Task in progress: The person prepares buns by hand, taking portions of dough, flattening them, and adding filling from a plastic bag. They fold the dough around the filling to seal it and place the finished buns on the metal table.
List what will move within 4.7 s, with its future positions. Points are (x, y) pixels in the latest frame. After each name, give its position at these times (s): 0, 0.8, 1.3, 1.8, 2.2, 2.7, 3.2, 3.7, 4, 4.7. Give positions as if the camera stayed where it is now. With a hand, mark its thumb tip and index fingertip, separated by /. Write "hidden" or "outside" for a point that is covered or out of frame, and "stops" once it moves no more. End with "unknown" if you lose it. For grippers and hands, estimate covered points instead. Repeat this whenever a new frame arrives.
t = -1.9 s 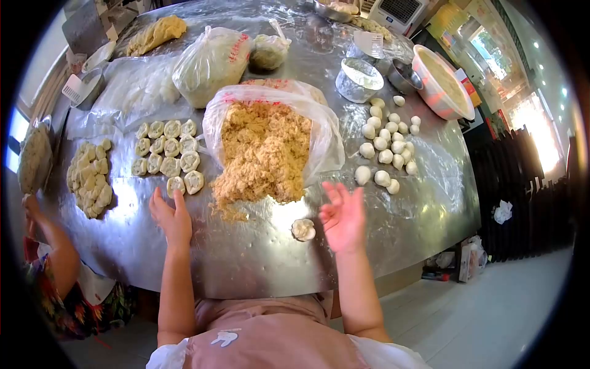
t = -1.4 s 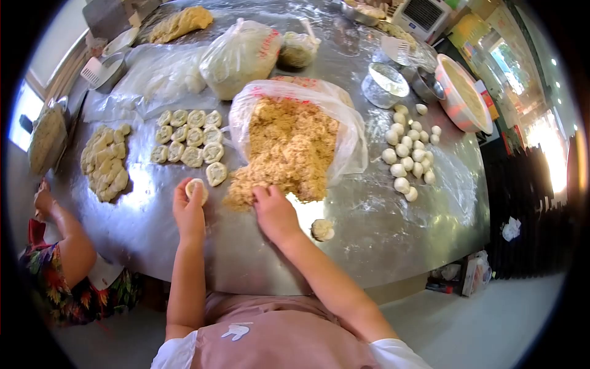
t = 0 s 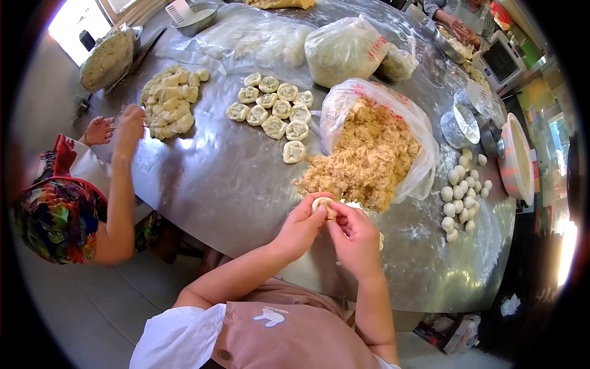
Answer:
white dough bun: (323, 207) (329, 222) (330, 217) (331, 221) (343, 218) (352, 220) (361, 223) (336, 222) (343, 218) (346, 225)
left hand: (324, 203)/(332, 194) (328, 217)/(345, 209) (335, 214)/(342, 204) (330, 213)/(342, 202) (338, 219)/(346, 206) (347, 227)/(360, 196) (361, 228)/(367, 208) (325, 178)/(339, 207) (333, 201)/(353, 177) (346, 204)/(361, 213)
right hand: (333, 219)/(334, 209) (310, 241)/(335, 203) (343, 221)/(350, 213) (342, 231)/(347, 207) (359, 210)/(346, 199) (353, 214)/(333, 204) (385, 193)/(393, 173) (350, 222)/(363, 188) (359, 214)/(333, 205) (365, 223)/(337, 213)

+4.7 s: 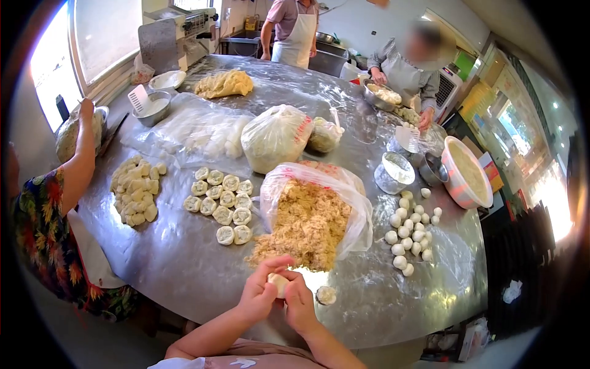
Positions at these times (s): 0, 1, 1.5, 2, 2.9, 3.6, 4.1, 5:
white dough bun: (278, 284) (379, 241) hidden hidden hidden hidden hidden hidden
white dough bun: (192, 203) (192, 203) (192, 203) (192, 203) (218, 259) (273, 273) (272, 273) (274, 279)
left hand: (273, 269)/(291, 274) (231, 246)/(242, 242) (203, 216)/(190, 213) (194, 211)/(175, 211) (217, 258)/(221, 247) (276, 270)/(281, 262) (277, 273)/(280, 264) (281, 280)/(288, 271)
right hand: (296, 281)/(276, 277) (402, 249)/(378, 239) (317, 273)/(320, 267) (264, 278)/(267, 266) (292, 273)/(295, 267) (278, 280)/(281, 270) (280, 281)/(284, 275) (282, 275)/(276, 274)

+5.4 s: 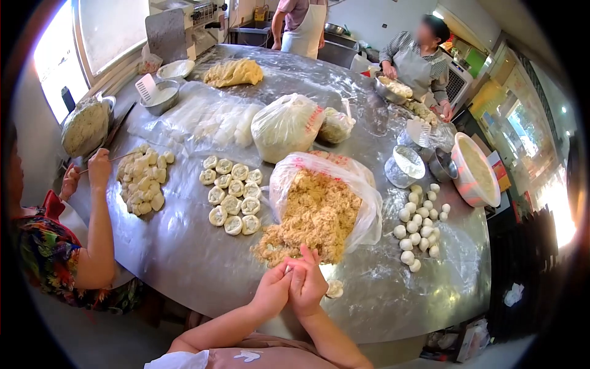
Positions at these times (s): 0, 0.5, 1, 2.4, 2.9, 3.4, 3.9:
white dough bun: (289, 269) (294, 276) (299, 283) (284, 297) (280, 302) (284, 278) (292, 285)
left hand: (296, 271)/(304, 260) (297, 282)/(305, 262) (310, 316)/(299, 259) (291, 304)/(289, 304) (288, 280)/(285, 298) (255, 256)/(285, 267) (279, 263)/(296, 271)
right hand: (296, 265)/(294, 260) (306, 268)/(286, 257) (283, 278)/(312, 248) (287, 291)/(290, 288) (335, 296)/(337, 289) (279, 283)/(289, 265) (302, 280)/(287, 275)

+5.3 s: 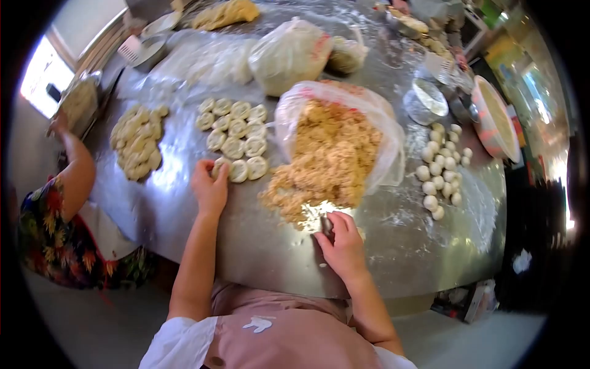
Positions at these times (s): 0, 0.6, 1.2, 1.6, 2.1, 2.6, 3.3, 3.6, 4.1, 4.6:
white dough bun: (221, 168) (233, 207) (288, 212) (280, 217) (279, 211) (288, 227) (311, 218) (321, 231) hidden hidden
left hand: (224, 165)/(214, 166) (237, 199)/(246, 191) (295, 208)/(301, 201) (286, 210)/(294, 200) (289, 211)/(297, 204) (297, 219)/(310, 211) (308, 225)/(316, 208) (311, 224)/(323, 213) (305, 240)/(298, 187) (328, 280)/(332, 233)
right hand: (318, 235)/(329, 216) (304, 209)/(306, 198) (302, 221)/(306, 212) (315, 217)/(318, 207) (292, 222)/(292, 211) (280, 249)/(301, 205) (323, 211)/(317, 201) (345, 216)/(321, 188) (307, 222)/(309, 205) (303, 218)/(322, 185)

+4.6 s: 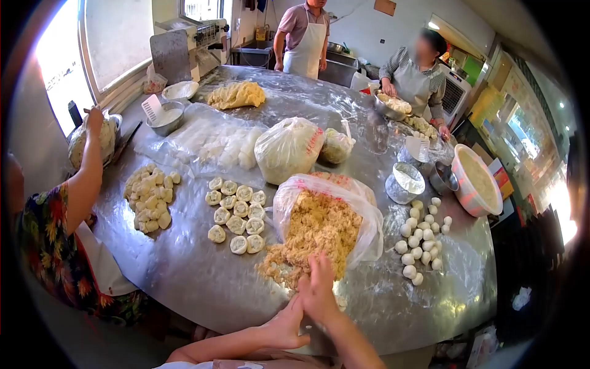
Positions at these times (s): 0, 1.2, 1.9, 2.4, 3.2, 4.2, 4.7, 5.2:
white dough bun: hidden (293, 333) (276, 302) (276, 307) (340, 291) hidden hidden hidden
white dough bun: (217, 234) (217, 234) (217, 234) (217, 234) (217, 234) (223, 238) (239, 280) (266, 298)
left hand: (312, 333)/(316, 297) (302, 341)/(291, 342) (263, 267)/(269, 295) (290, 297)/(299, 303) (269, 275)/(283, 270) (227, 239)/(217, 237) (240, 276)/(248, 269) (272, 296)/(279, 292)
right hand: (293, 284)/(309, 260) (323, 297)/(327, 296) (310, 311)/(322, 288) (293, 305)/(278, 304) (357, 280)/(339, 284) (307, 293)/(314, 282) (295, 286)/(297, 277) (303, 283)/(305, 279)

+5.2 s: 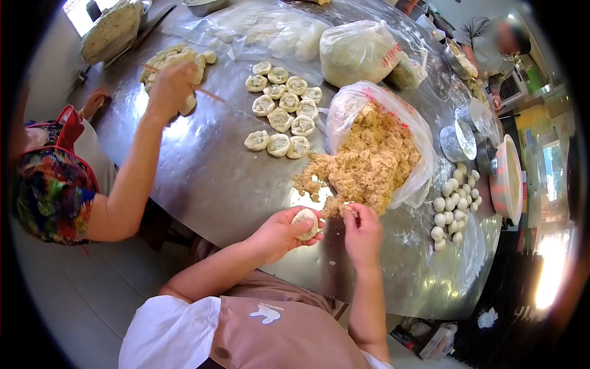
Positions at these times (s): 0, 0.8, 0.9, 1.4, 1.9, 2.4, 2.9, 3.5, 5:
white dough bun: (305, 223) (312, 216) (322, 217) (324, 213) (320, 216) (319, 214) (323, 224) (351, 217) hidden
left hand: (312, 222)/(320, 217) (314, 208)/(325, 205) (323, 207)/(332, 202) (333, 215)/(338, 204) (326, 213)/(333, 206) (321, 207)/(331, 202) (328, 223)/(334, 209) (345, 219)/(356, 208) (335, 273)/(354, 240)
right hand: (348, 212)/(352, 208) (339, 221)/(343, 214) (330, 222)/(334, 214) (328, 222)/(336, 208) (326, 230)/(334, 207) (328, 230)/(339, 212) (319, 232)/(327, 206) (368, 211)/(354, 202) (335, 221)/(353, 195)

